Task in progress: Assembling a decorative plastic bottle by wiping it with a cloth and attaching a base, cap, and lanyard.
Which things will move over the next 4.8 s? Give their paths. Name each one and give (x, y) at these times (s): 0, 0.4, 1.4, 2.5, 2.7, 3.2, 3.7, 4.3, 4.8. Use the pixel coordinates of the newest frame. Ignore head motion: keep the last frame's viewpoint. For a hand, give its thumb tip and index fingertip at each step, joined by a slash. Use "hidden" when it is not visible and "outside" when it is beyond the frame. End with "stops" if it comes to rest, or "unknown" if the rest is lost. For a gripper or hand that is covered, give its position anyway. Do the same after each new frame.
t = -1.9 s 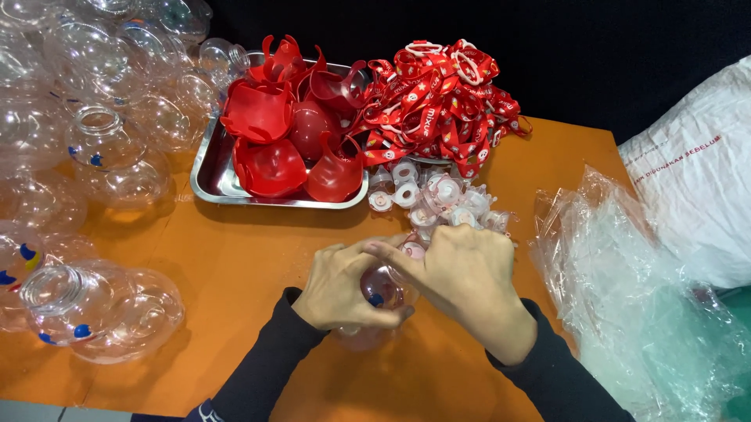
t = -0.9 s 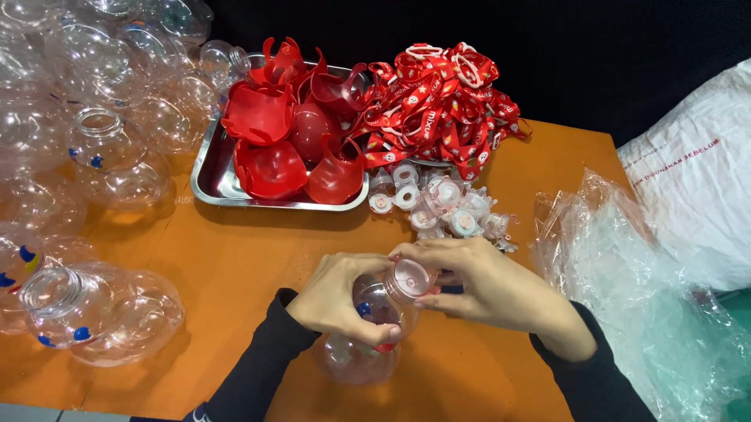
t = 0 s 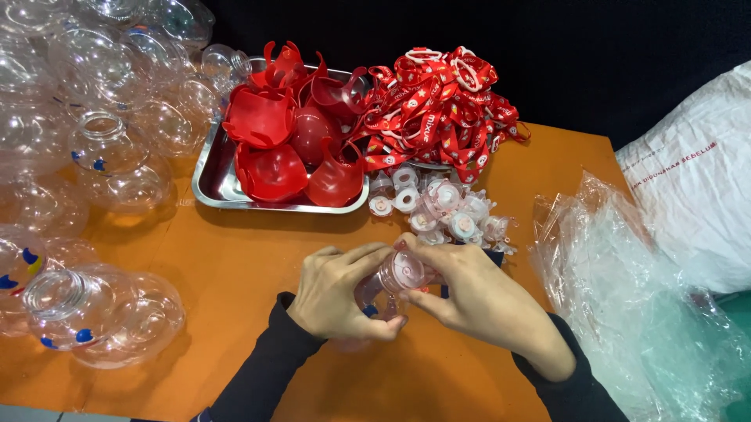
clear snowman-shaped bottle with red base: (371, 305) (371, 305) (364, 316) (346, 344) stops
left hand: (402, 315)/(396, 249) (402, 319)/(396, 254) (393, 323)/(395, 280) (374, 314)/(395, 304) (374, 313)/(395, 304) (373, 319)/(386, 303) (377, 320)/(367, 309) (382, 323)/(389, 307) (382, 322)/(393, 308)
right hand: (403, 295)/(400, 242) (405, 297)/(400, 241) (392, 297)/(407, 244) (411, 304)/(393, 253) (407, 308)/(389, 256) (391, 301)/(392, 258) (387, 295)/(397, 267) (383, 281)/(399, 276) (421, 287)/(400, 256)

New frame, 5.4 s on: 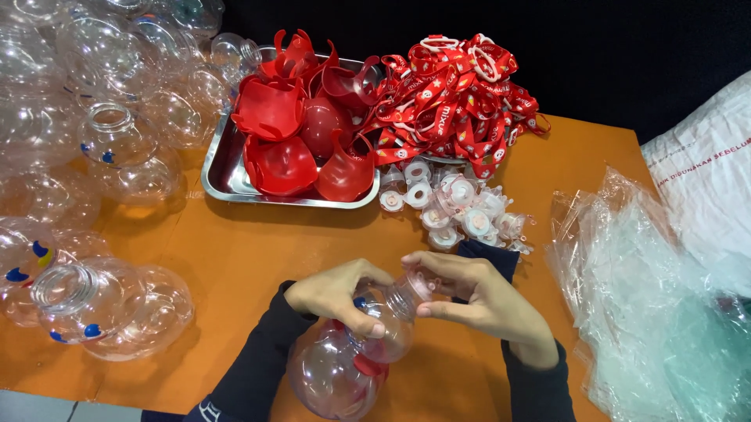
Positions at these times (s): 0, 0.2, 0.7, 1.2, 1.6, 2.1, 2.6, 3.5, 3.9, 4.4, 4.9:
clear snowman-shaped bottle with red base: (352, 347) (351, 349) (351, 347) (351, 342) (350, 348) (353, 345) (353, 343) (360, 256) (359, 257) (361, 263) (354, 264)
clear cap with pink insert: (420, 282) (419, 285) (414, 287) (409, 284) (411, 291) (411, 286) (418, 281) (467, 237) (408, 248) (414, 239) (414, 239)
clear crown cap with white ring: hidden hidden hidden hidden hidden hidden hidden hidden (458, 195) (458, 195) (437, 212)
left hand: (387, 330)/(396, 314) (386, 332)/(393, 315) (388, 335)/(386, 318) (386, 333)/(385, 315) (385, 336)/(367, 310) (389, 335)/(374, 312) (391, 332)/(390, 315) (375, 269)/(360, 197) (373, 261)/(362, 201) (370, 269)/(368, 209) (364, 279)/(363, 214)
right hand: (421, 310)/(407, 256) (416, 315)/(402, 256) (410, 319)/(403, 258) (407, 317)/(405, 257) (414, 325)/(404, 265) (403, 322)/(400, 259) (394, 300)/(410, 269) (442, 253)/(460, 219) (396, 266)/(408, 234) (452, 220)/(466, 205) (434, 225)/(440, 211)

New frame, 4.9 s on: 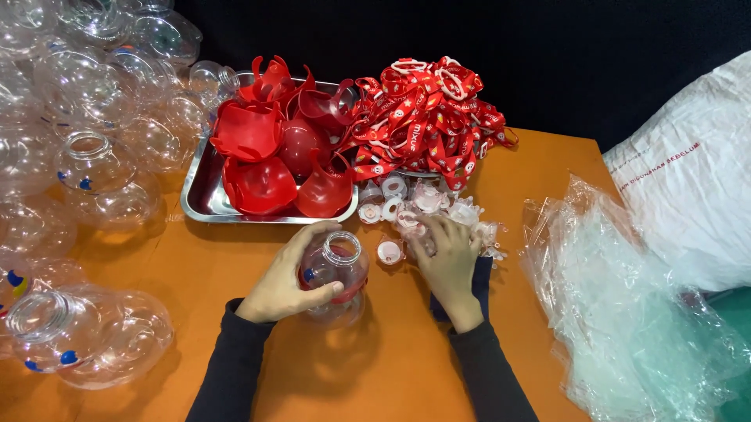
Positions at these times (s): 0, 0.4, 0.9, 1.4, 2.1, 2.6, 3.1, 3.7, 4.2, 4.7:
clear snowman-shaped bottle with red base: (333, 277) (334, 278) (332, 278) (337, 277) (336, 269) (334, 273) (341, 263) (341, 265) (340, 265) (346, 272)
clear crown cap with white ring: (412, 223) (439, 220) (430, 253) (397, 293) (474, 257) (405, 272) (400, 260) (388, 273) (388, 273) hidden
crown cap with white lid and peach plug: (450, 234) (450, 234) (450, 234) (450, 234) (450, 234) (450, 234) (450, 234) (461, 240) (432, 249) (387, 266)
left hand: (343, 291)/(340, 228) (352, 308)/(336, 232) (348, 302)/(328, 227) (348, 301)/(327, 238) (359, 295)/(326, 231) (361, 295)/(302, 240) (371, 284)/(316, 227) (358, 285)/(325, 228) (354, 281)/(328, 232) (376, 290)/(345, 243)
right hand: (411, 236)/(417, 222) (444, 227)/(443, 224) (441, 266)/(440, 265) (400, 315)/(395, 286) (475, 264)/(469, 238) (394, 287)/(402, 252) (392, 273)/(401, 246) (453, 242)/(459, 246) (454, 245)/(426, 241) (394, 290)/(387, 275)

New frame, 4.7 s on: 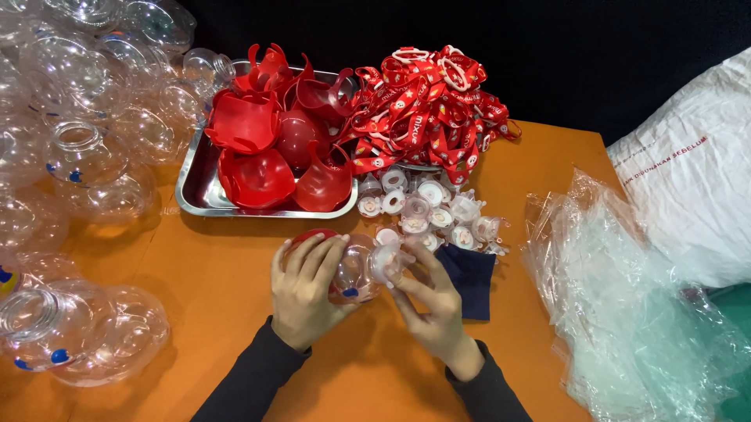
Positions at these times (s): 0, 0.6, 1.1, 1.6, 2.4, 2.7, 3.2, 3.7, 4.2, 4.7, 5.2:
clear snowman-shaped bottle with red base: (346, 268) (350, 275) (348, 277) (351, 280) (333, 261) (337, 276) (323, 285) (327, 287) (331, 286) (355, 288) (359, 294)
clear crown cap with white ring: hidden hidden hidden hidden hidden hidden (402, 267) (417, 223) (375, 207) stops
crown cap with white lid and peach plug: (388, 264) (402, 279) (392, 270) (390, 272) (331, 229) (344, 251) (325, 259) (330, 261) (334, 260) (363, 263) (368, 267)
left hand: (377, 287)/(345, 239) (385, 297)/(362, 250) (381, 300)/(350, 245) (386, 304)/(353, 247) (365, 277)/(303, 230) (363, 299)/(323, 237) (348, 307)/(304, 240) (354, 307)/(311, 241) (356, 312)/(311, 240) (366, 325)/(338, 245) (365, 322)/(345, 249)
right hand: (395, 286)/(387, 272) (378, 307)/(421, 287) (392, 297)/(416, 279) (404, 291)/(398, 261) (348, 318)/(367, 248) (351, 330)/(370, 259) (392, 279)/(399, 251) (414, 242)/(428, 216) (379, 220)/(363, 206) (360, 327)/(380, 245) (369, 322)/(386, 250)

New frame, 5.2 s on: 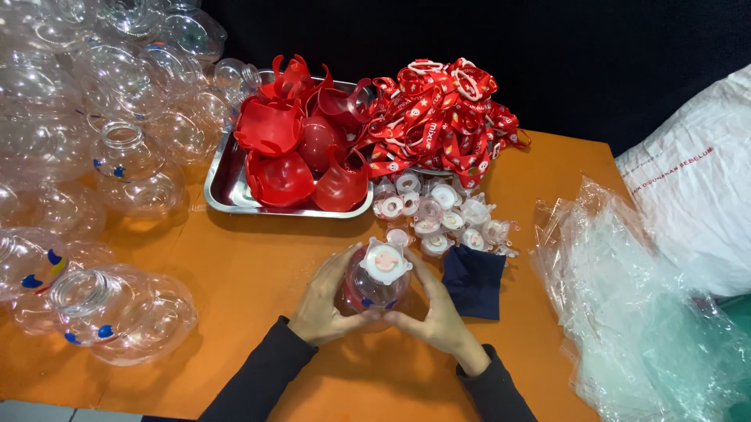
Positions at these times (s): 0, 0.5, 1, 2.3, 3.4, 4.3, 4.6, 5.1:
left hand: (381, 314)/(363, 245) (388, 308)/(364, 244) (383, 306)/(365, 246) (400, 309)/(381, 243) (385, 313)/(360, 254) (392, 306)/(358, 247) stops
right hand: (384, 314)/(401, 246) (370, 282)/(388, 225) (367, 278)/(392, 224) (368, 283)/(392, 253) (359, 299)/(391, 249) (373, 285)/(381, 257) (360, 282)/(379, 265) (363, 294)/(385, 262)

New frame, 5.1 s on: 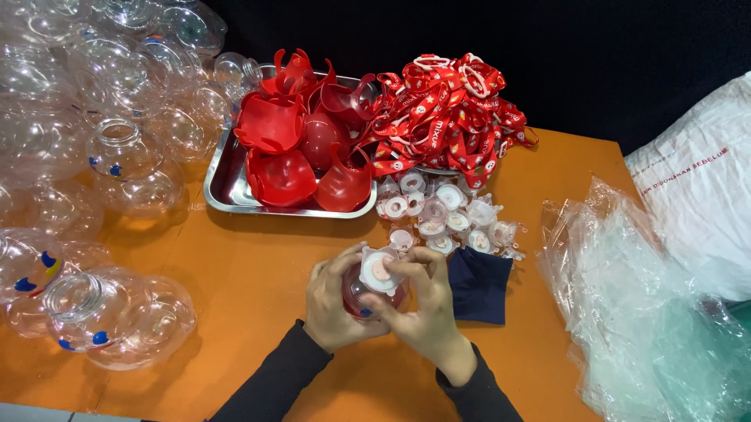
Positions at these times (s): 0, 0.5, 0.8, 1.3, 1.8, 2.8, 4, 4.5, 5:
red printed lanyard with white loop: (473, 81) (473, 81) (473, 81) (473, 81) (473, 81) (473, 81) (473, 81) (473, 81) (462, 110)
red printed lanyard strap: hidden hidden hidden hidden hidden hidden (407, 153) (412, 176) (388, 163)
left hand: (390, 312)/(361, 257) (396, 309)/(359, 254) (397, 314)/(360, 257) (393, 310)/(357, 256) (397, 313)/(355, 256) (386, 322)/(359, 240) (410, 170)/(417, 133) (409, 196)/(411, 181) (391, 172)/(388, 177)
right hand: (366, 300)/(389, 267) (387, 286)/(397, 238) (377, 300)/(383, 257) (384, 288)/(387, 275) (382, 289)/(383, 261) (385, 300)/(397, 260) (419, 162)/(409, 155) (459, 120)/(481, 94) (441, 135)/(451, 130)

